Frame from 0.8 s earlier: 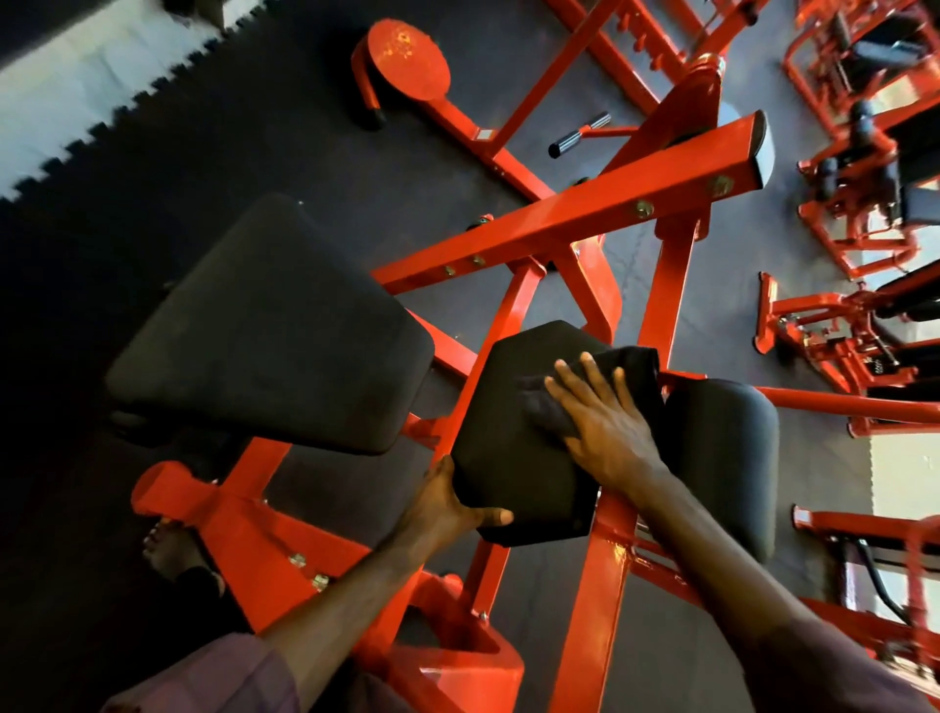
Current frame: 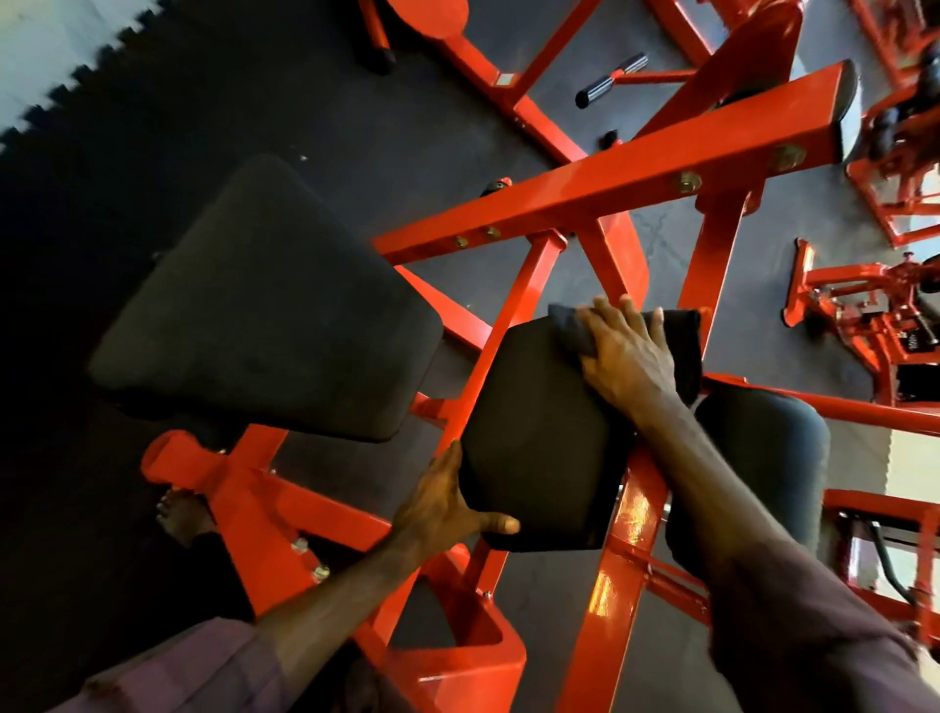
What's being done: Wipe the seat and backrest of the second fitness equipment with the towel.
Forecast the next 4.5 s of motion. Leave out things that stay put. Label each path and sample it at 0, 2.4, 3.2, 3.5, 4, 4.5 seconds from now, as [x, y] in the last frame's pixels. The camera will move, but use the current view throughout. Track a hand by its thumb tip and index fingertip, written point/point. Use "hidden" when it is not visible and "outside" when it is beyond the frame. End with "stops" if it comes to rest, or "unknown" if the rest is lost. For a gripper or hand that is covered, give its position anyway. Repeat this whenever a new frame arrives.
dark grey and purple towel: [624, 341] [517, 392] [610, 455] [598, 460] [609, 460] [615, 428]
left hand: [522, 526]/[481, 437] [451, 533]/[438, 487] [472, 491]/[470, 445] [531, 505]/[508, 436] [538, 504]/[510, 434] [532, 493]/[510, 431]
right hand: [581, 347]/[585, 298] [452, 451]/[445, 413] [583, 504]/[568, 440] [553, 479]/[595, 419] [575, 482]/[615, 429] [581, 458]/[615, 404]

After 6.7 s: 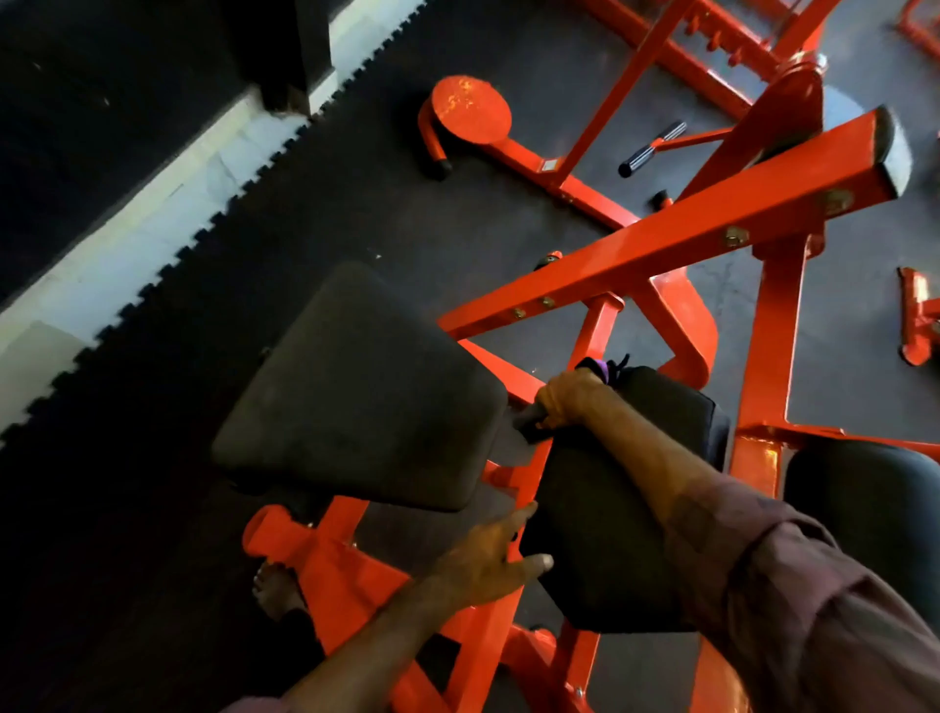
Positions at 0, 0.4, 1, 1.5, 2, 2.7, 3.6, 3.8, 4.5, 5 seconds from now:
dark grey and purple towel: [570, 394] [549, 445] [516, 521] [522, 530] [689, 665] [581, 665] outside outside outside outside
left hand: [548, 560]/[532, 502] [462, 511]/[458, 479] [452, 544]/[448, 513] [463, 583]/[458, 546] [513, 599]/[507, 560] [512, 609]/[560, 578] [653, 602]/[688, 582] [790, 681]/[809, 626] outside/[897, 553] outside/[892, 568]

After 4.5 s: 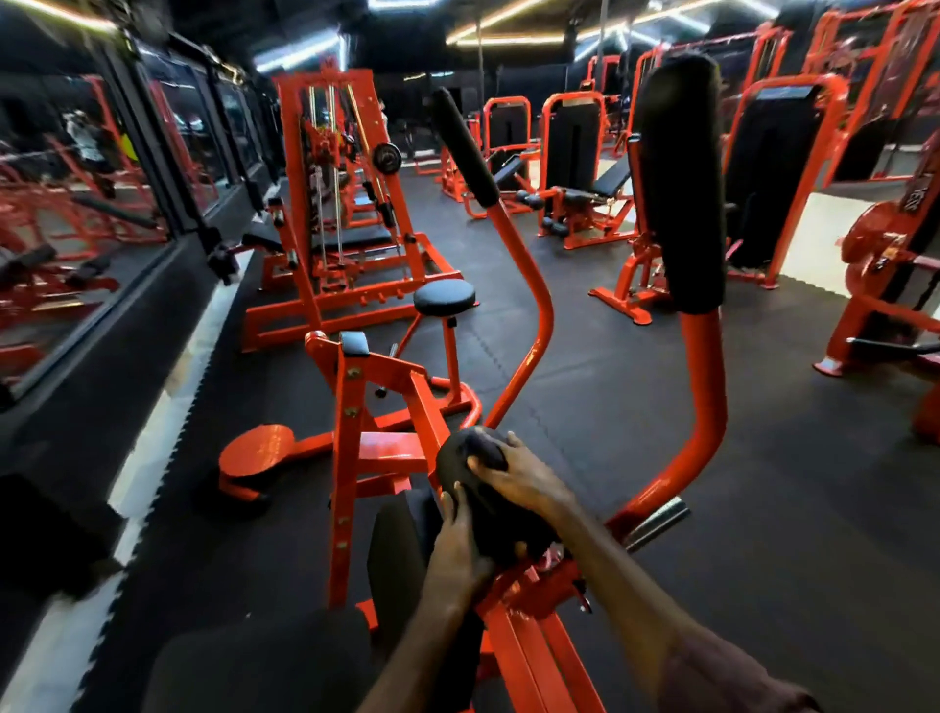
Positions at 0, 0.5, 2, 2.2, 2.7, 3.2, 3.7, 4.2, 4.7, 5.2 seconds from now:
dark grey and purple towel: [496, 478] [504, 487] [516, 501] [507, 475] [511, 494] [512, 489] [512, 480] [504, 476] [500, 463] [493, 444]
left hand: [526, 548]/[470, 482] [518, 547]/[470, 491] [526, 552]/[479, 511] [532, 534]/[461, 489] [505, 558]/[468, 526] [515, 549]/[470, 507] [523, 549]/[470, 504] [511, 533]/[447, 499] [513, 550]/[465, 502] [551, 538]/[467, 481]
right hand: [462, 460]/[473, 431] [477, 484]/[477, 439] [488, 517]/[475, 462] [474, 484]/[463, 438] [468, 521]/[455, 471] [474, 508]/[460, 465] [472, 502]/[455, 459] [462, 496]/[450, 455] [462, 479]/[449, 440] [459, 455]/[450, 421]

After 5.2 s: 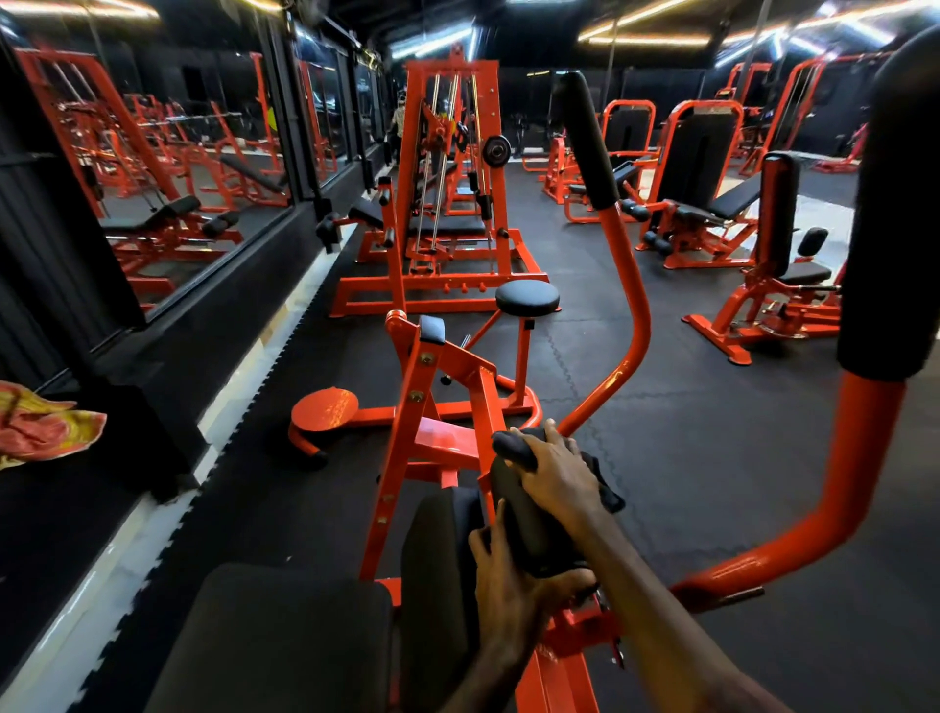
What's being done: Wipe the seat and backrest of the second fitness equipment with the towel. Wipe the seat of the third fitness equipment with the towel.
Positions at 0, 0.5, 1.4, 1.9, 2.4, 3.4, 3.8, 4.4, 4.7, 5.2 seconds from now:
dark grey and purple towel: [555, 465] [552, 469] [577, 535] [567, 521] [556, 471] [562, 595] outside outside outside [824, 345]
left hand: [604, 586]/[521, 497] [568, 589]/[514, 506] [570, 566]/[512, 500] [550, 574]/[502, 516] [580, 571]/[499, 497] [528, 622]/[529, 592] outside/[777, 699] outside/[939, 523] [883, 444]/[854, 417] [771, 337]/[750, 324]
right hand: [517, 467]/[514, 429] [506, 468]/[503, 433] [532, 525]/[528, 472] [529, 527]/[521, 475] [517, 476]/[515, 436] [587, 627]/[557, 574] outside outside outside [814, 343]/[799, 327]

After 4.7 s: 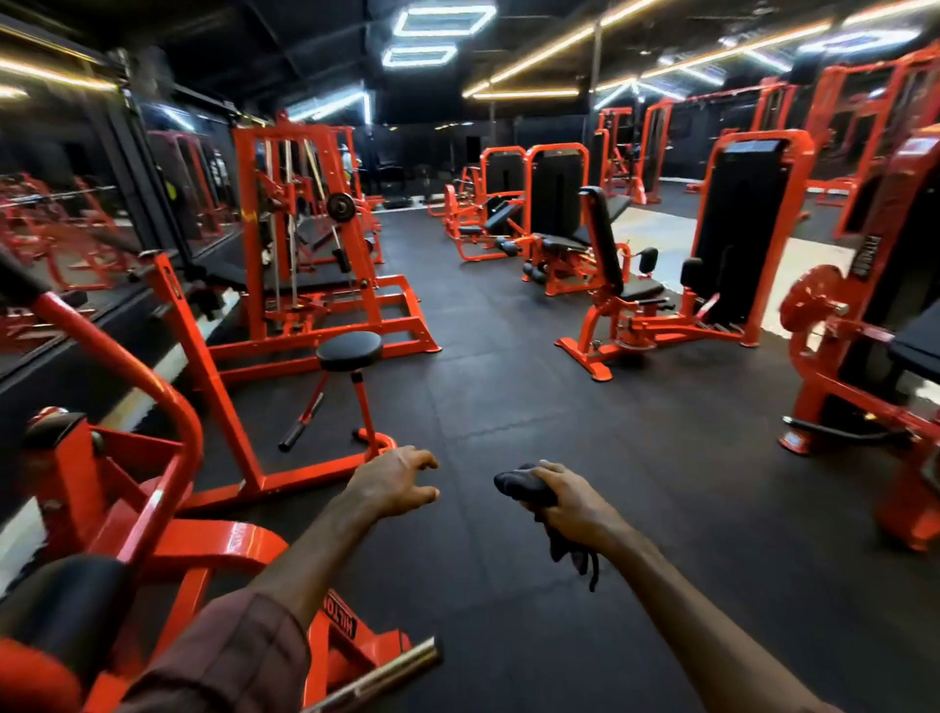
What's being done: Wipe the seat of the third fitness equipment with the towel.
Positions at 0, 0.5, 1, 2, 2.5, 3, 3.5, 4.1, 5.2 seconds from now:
dark grey and purple towel: [540, 503] [495, 379] [435, 334] [367, 323] [366, 338] stops
left hand: [439, 492]/[436, 464] [430, 382]/[424, 369] [403, 349]/[391, 339] [348, 343]/[331, 339] [349, 351]/[320, 345] [349, 352]/[321, 347] [347, 352]/[320, 346] [344, 353]/[320, 345] [349, 344]/[320, 360]
right hand: [528, 502]/[520, 483] [483, 380]/[475, 365] [433, 340]/[421, 328] [366, 330]/[363, 320] [362, 347]/[356, 337] [363, 343]/[358, 332] [359, 339]/[357, 330] [367, 342]/[358, 334] [359, 338]/[357, 329]

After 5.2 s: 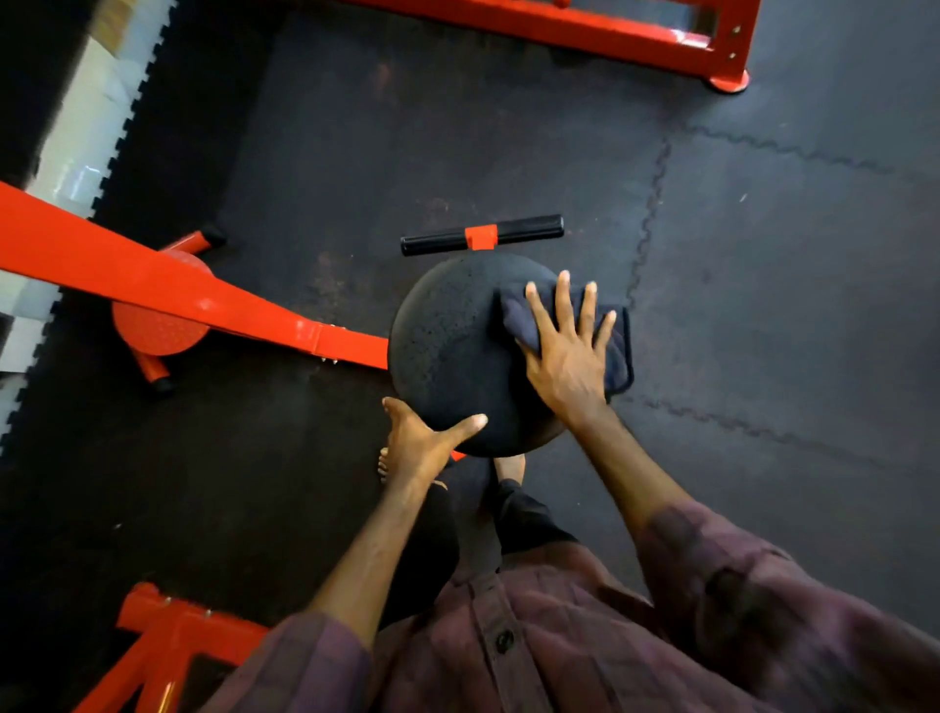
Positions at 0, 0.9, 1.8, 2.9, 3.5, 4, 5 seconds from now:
dark grey and purple towel: [567, 332] [561, 318] [556, 305] [495, 271] [456, 314] [478, 285] [596, 357]
round black swivel seat with T-bar: [488, 353] [490, 353] [490, 353] [505, 361] [504, 355] [497, 361] [488, 354]
left hand: [481, 419]/[387, 404] [447, 394]/[378, 333] [460, 392]/[382, 334] [454, 399]/[397, 306] [450, 426]/[391, 353] [449, 421]/[386, 344] [486, 397]/[393, 347]
right hand: [530, 342]/[542, 288] [519, 328]/[530, 275] [534, 320]/[544, 272] [447, 318]/[433, 265] [436, 375]/[406, 328] [433, 327]/[420, 277] [576, 364]/[599, 341]

